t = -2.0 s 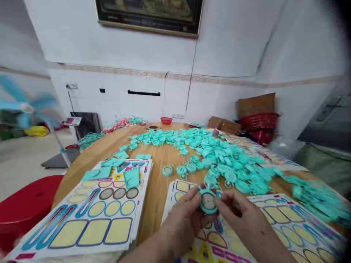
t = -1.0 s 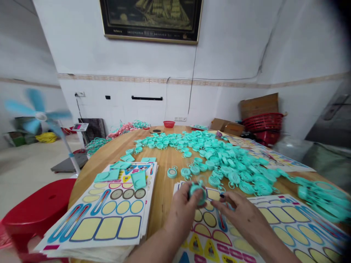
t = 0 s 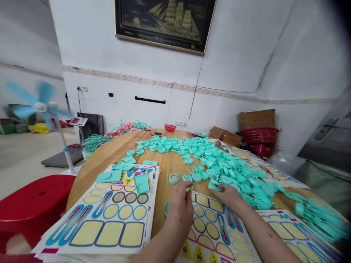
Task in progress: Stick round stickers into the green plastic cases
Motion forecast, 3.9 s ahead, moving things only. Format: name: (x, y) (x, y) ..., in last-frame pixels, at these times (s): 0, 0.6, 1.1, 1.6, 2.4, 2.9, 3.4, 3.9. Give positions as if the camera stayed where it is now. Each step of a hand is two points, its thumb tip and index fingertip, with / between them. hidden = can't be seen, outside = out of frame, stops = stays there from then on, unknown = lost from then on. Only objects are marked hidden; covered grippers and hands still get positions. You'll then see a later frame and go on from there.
green round plastic case: (214, 186) (204, 214) (187, 192) (178, 190) (185, 201) (185, 200) (186, 199) (187, 197)
round gray dial sticker: (212, 231) (212, 231) (212, 231) (212, 231) (212, 231) (204, 228) (198, 226) (203, 212)
left hand: (191, 191)/(195, 185) (205, 194)/(208, 202) (188, 187)/(186, 182) (183, 185)/(181, 183) (187, 196)/(187, 192) (187, 196)/(187, 194) unknown
right hand: (211, 188)/(217, 193) (213, 218)/(208, 199) (203, 215)/(199, 216) (201, 219)/(202, 227) (199, 216)/(198, 221) (195, 217)/(200, 223) (196, 217)/(197, 219) (205, 209)/(209, 216)

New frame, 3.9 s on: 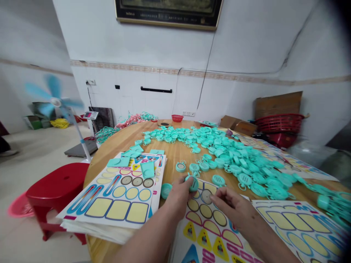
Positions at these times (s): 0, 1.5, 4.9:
green round plastic case: (192, 183) (216, 196) hidden
round gray dial sticker: (207, 197) (228, 188) hidden
left hand: (195, 176)/(194, 177) (212, 183)/(218, 185) unknown
right hand: (211, 195)/(215, 202) (223, 196)/(227, 200) unknown

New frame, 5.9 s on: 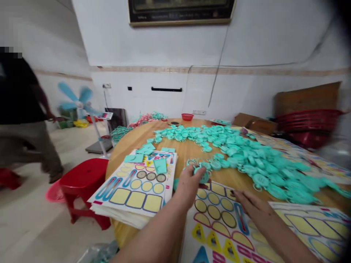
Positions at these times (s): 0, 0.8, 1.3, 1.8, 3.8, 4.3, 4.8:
green round plastic case: (201, 175) (201, 176) (203, 180) (202, 178) (195, 172) (202, 176) (212, 186)
colorful sticker sheet: (219, 234) (219, 234) (219, 234) (219, 234) (219, 234) (221, 238) (223, 242)
left hand: (208, 167)/(207, 168) (205, 169)/(205, 171) (210, 174)/(207, 175) (208, 173)/(204, 173) (198, 164)/(199, 166) (205, 167)/(204, 171) (212, 175)/(215, 181)
right hand: (236, 193)/(232, 199) (240, 197)/(246, 194) (239, 200)/(249, 195) (248, 193)/(254, 196) unknown

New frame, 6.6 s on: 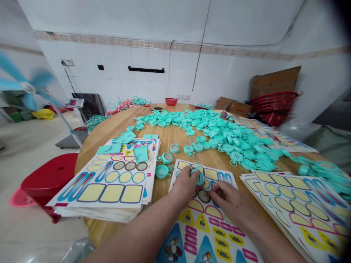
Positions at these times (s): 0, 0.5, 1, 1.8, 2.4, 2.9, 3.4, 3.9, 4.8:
green round plastic case: (198, 178) (199, 178) (198, 177) (206, 177) (220, 180) (226, 185) (227, 186) (218, 184) (175, 166)
round gray dial sticker: (203, 196) (203, 196) (204, 195) (221, 185) (224, 187) (223, 187) (224, 188) hidden hidden
left hand: (200, 170)/(198, 173) (201, 170)/(199, 172) (202, 170)/(198, 173) (201, 162)/(205, 168) (201, 162)/(220, 171) (208, 165)/(230, 174) (214, 167)/(227, 178) (222, 180)/(226, 181) (166, 148)/(163, 137)
right hand: (211, 190)/(214, 196) (212, 189)/(214, 195) (212, 188)/(214, 195) (225, 180)/(229, 187) (227, 183)/(233, 189) (226, 184)/(230, 188) (226, 184)/(230, 188) (225, 187)/(225, 185) (188, 144)/(189, 145)

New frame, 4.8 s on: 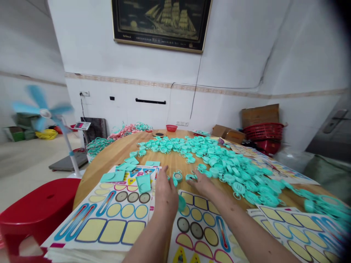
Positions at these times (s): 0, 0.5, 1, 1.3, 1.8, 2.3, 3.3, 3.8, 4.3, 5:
green round plastic case: (191, 177) (198, 181) (196, 191) (195, 203) (195, 206) (195, 206) (197, 206) (211, 212) (213, 215) (214, 219)
round gray dial sticker: (196, 230) (196, 230) (196, 230) (196, 230) (196, 230) (197, 233) (209, 218) (215, 215) (215, 216) (215, 218)
left hand: (171, 178)/(167, 166) (199, 196)/(194, 174) (201, 190)/(200, 196) (198, 197)/(196, 197) (198, 200)/(196, 200) (198, 201)/(196, 200) (200, 198)/(199, 201) (207, 197)/(214, 204) (210, 199)/(216, 205) (214, 202)/(220, 208)
right hand: (190, 174)/(191, 175) (201, 175)/(203, 190) (215, 207)/(209, 217) (208, 220)/(205, 225) (209, 225)/(209, 232) (208, 224)/(207, 229) (214, 215)/(221, 225) (221, 212)/(226, 220) (221, 214)/(226, 220) (220, 216)/(226, 224)

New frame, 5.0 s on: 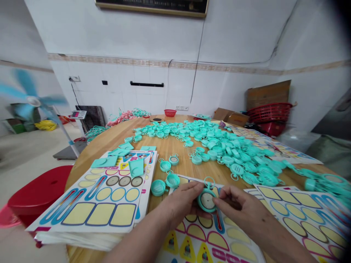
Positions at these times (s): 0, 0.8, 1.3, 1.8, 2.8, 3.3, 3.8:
green round plastic case: (207, 200) (208, 200) (173, 167) (163, 162) hidden hidden (161, 174)
green round plastic case: (237, 169) (237, 169) (237, 169) (222, 171) (185, 174) (179, 177) (182, 186)
left hand: (207, 184)/(214, 190) (213, 191)/(214, 194) (175, 164)/(174, 161) (165, 162)/(158, 150) (186, 164)/(191, 162) (189, 172)/(186, 168) (188, 181)/(184, 184)
right hand: (214, 198)/(219, 205) (214, 198)/(221, 205) (221, 183)/(228, 192) unknown

